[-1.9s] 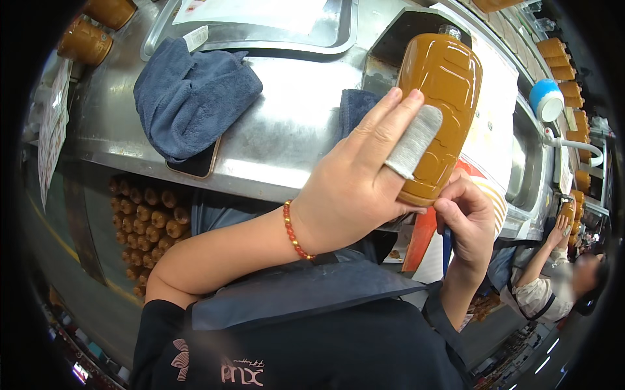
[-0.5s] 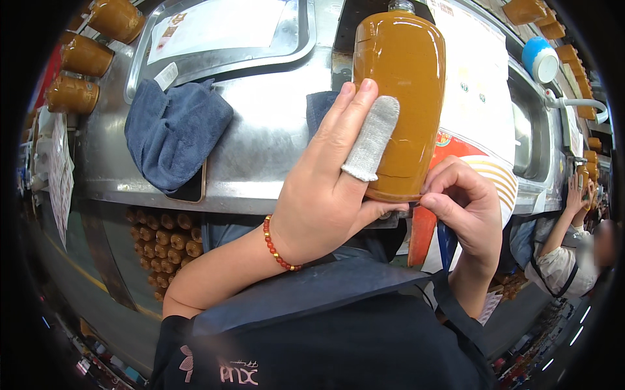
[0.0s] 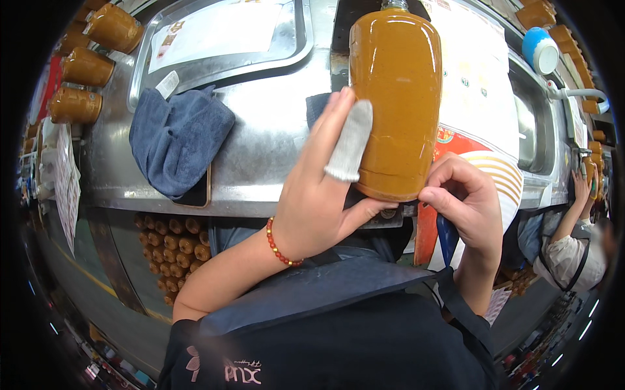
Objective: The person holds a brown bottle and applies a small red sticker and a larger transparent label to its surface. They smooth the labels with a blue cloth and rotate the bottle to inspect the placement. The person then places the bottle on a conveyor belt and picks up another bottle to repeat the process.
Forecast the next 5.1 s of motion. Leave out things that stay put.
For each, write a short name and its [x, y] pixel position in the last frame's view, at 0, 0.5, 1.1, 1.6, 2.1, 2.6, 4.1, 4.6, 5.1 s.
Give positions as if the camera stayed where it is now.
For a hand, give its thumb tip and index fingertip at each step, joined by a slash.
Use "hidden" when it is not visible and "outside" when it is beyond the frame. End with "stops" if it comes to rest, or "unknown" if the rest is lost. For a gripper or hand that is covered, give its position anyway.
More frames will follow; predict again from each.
blue plastic scraper: [446, 238] [455, 244] [454, 237] [462, 249] [459, 249] [449, 232] stops
thin gold decal strip: [395, 195] [397, 196] [399, 198] [408, 201] [407, 198] [393, 195] [394, 194] [388, 193] [400, 193]
left hand: [392, 206]/[375, 116] [404, 209]/[419, 182] [393, 197]/[381, 102] [383, 198]/[352, 97] [384, 193]/[348, 96] [369, 195]/[333, 110] [387, 187]/[392, 128] [386, 206]/[367, 116] [395, 203]/[362, 108]
right hand: [418, 194]/[431, 194] [424, 203]/[433, 200] [424, 198]/[435, 200] [429, 212]/[443, 209] [430, 206]/[444, 206] [419, 191]/[432, 194] [415, 194]/[426, 196] stops

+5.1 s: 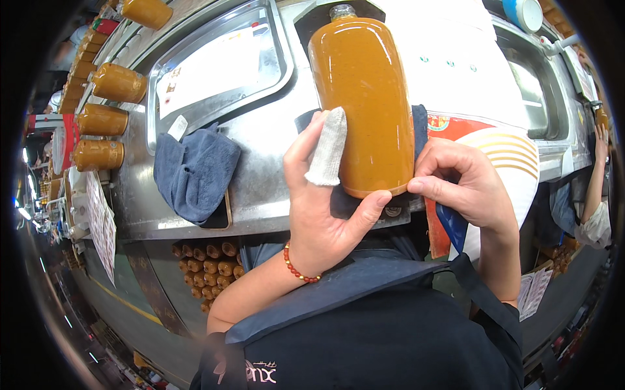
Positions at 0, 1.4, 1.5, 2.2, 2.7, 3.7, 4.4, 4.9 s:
blue plastic scraper: [452, 224] [447, 221] [447, 221] [446, 220] [465, 171] [437, 192] [430, 192] [431, 194]
thin gold decal strip: [393, 190] [370, 193] [370, 193] [387, 192] [386, 192] [384, 193] [377, 193] [378, 193]
left hand: [389, 200]/[335, 119] [377, 193]/[329, 112] [377, 193]/[329, 112] [357, 210]/[360, 194] [399, 205]/[397, 162] [381, 190]/[338, 103] [374, 186]/[342, 107] [372, 188]/[338, 107]
right hand: [409, 187]/[422, 189] [409, 183]/[412, 160] [408, 183]/[412, 160] [405, 185]/[411, 161] [466, 133]/[445, 135] [431, 188]/[438, 171] [422, 188]/[428, 177] [424, 191]/[430, 180]

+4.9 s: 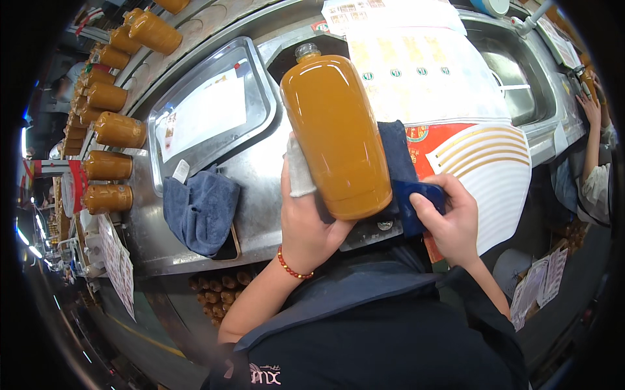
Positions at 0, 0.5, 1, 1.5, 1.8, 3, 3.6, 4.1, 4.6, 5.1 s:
blue plastic scraper: [418, 203] [422, 205] [424, 206] [433, 199] [409, 190] [412, 189] [407, 190] [401, 210] [409, 210] [406, 208]
left hand: [362, 206]/[316, 139] [365, 204]/[316, 136] [365, 209]/[310, 144] [344, 230]/[331, 207] [345, 230]/[341, 211] [332, 239]/[333, 219] [354, 231]/[365, 215] [386, 191]/[359, 118] [379, 198]/[320, 118] [374, 201]/[347, 130]
right hand: [411, 201]/[415, 190] [413, 203]/[418, 192] [414, 204]/[420, 192] [428, 184]/[428, 168] [410, 160]/[395, 160] [411, 156]/[398, 154] [409, 156]/[394, 157] [396, 210]/[406, 184] [399, 210]/[408, 195] [412, 228]/[406, 212]

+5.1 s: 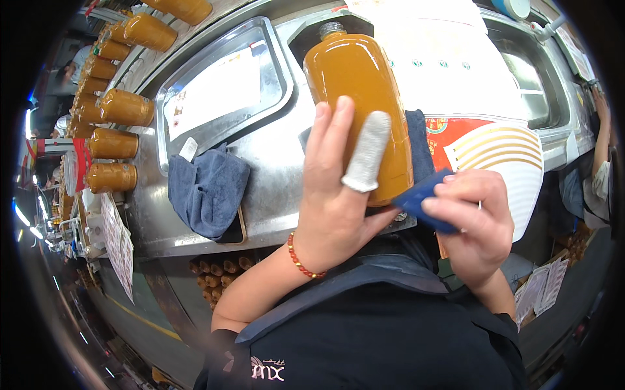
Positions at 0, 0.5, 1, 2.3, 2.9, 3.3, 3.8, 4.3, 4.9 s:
blue plastic scraper: [426, 200] [418, 201] [421, 199] [448, 203] [435, 200] [461, 180] [461, 197] [473, 197] [495, 95]
left hand: [391, 191]/[373, 113] [387, 192]/[335, 109] [393, 181]/[340, 104] [389, 197]/[337, 115] [387, 209]/[370, 157] [386, 214]/[400, 198] [375, 211]/[376, 182] [384, 226]/[399, 207] [395, 195]/[377, 123]
right hand: [429, 221]/[426, 203] [426, 226]/[418, 215] [428, 219]/[422, 209] [435, 212]/[441, 192] [431, 198]/[436, 183] [461, 177]/[462, 158] [461, 194]/[467, 164] [487, 179]/[475, 156] [497, 57]/[482, 72]

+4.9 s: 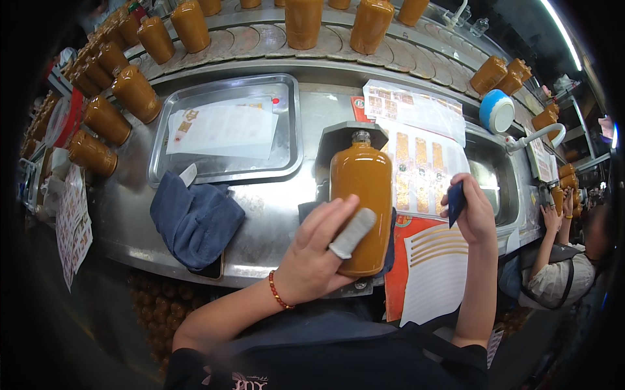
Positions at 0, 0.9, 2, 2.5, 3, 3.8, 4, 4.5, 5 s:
blue plastic scraper: [455, 203] [466, 152] [473, 152] [464, 189] [415, 224] [406, 252] [408, 248] stops
small clear label with gold characters: hidden hidden hidden [431, 153] [382, 186] stops
left hand: [364, 268]/[372, 217] [358, 275]/[337, 203] [368, 265]/[334, 181] [370, 264]/[348, 185] [366, 214]/[342, 168] [370, 192]/[353, 176] [364, 184]/[350, 176] [369, 186]/[351, 176] [373, 193]/[347, 176]
right hand: [467, 175]/[450, 184] [448, 131]/[465, 142] [469, 134]/[471, 134] [443, 153]/[439, 136] [383, 196]/[382, 171] [376, 217]/[392, 162] [381, 208]/[391, 161] stops

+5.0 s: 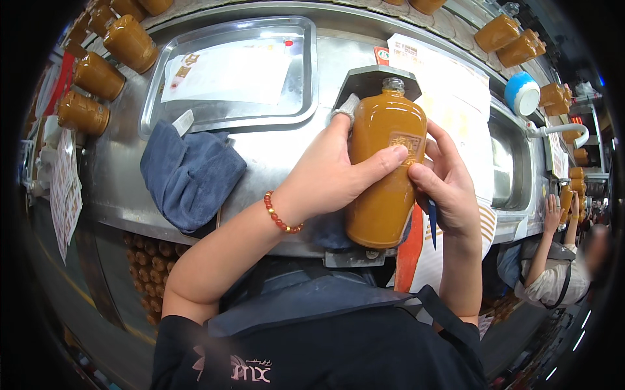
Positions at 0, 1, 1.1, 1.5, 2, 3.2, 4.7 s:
blue plastic scraper: [432, 219] [426, 223] [428, 223] [426, 219] [446, 202] [410, 227] [426, 207]
small clear label with gold characters: [405, 149] [397, 153] [398, 153] [398, 151] [399, 153] [402, 152] [397, 161]
left hand: [402, 153]/[367, 130] [398, 166]/[366, 135] [399, 166]/[366, 135] [399, 164]/[369, 128] [399, 162]/[367, 137] [403, 168]/[371, 132] [397, 143]/[372, 115]
right hand: [409, 167]/[415, 119] [401, 174]/[412, 119] [402, 170]/[412, 118] [404, 163]/[412, 118] [465, 159]/[427, 152] [410, 227]/[425, 203] [403, 159]/[412, 125]

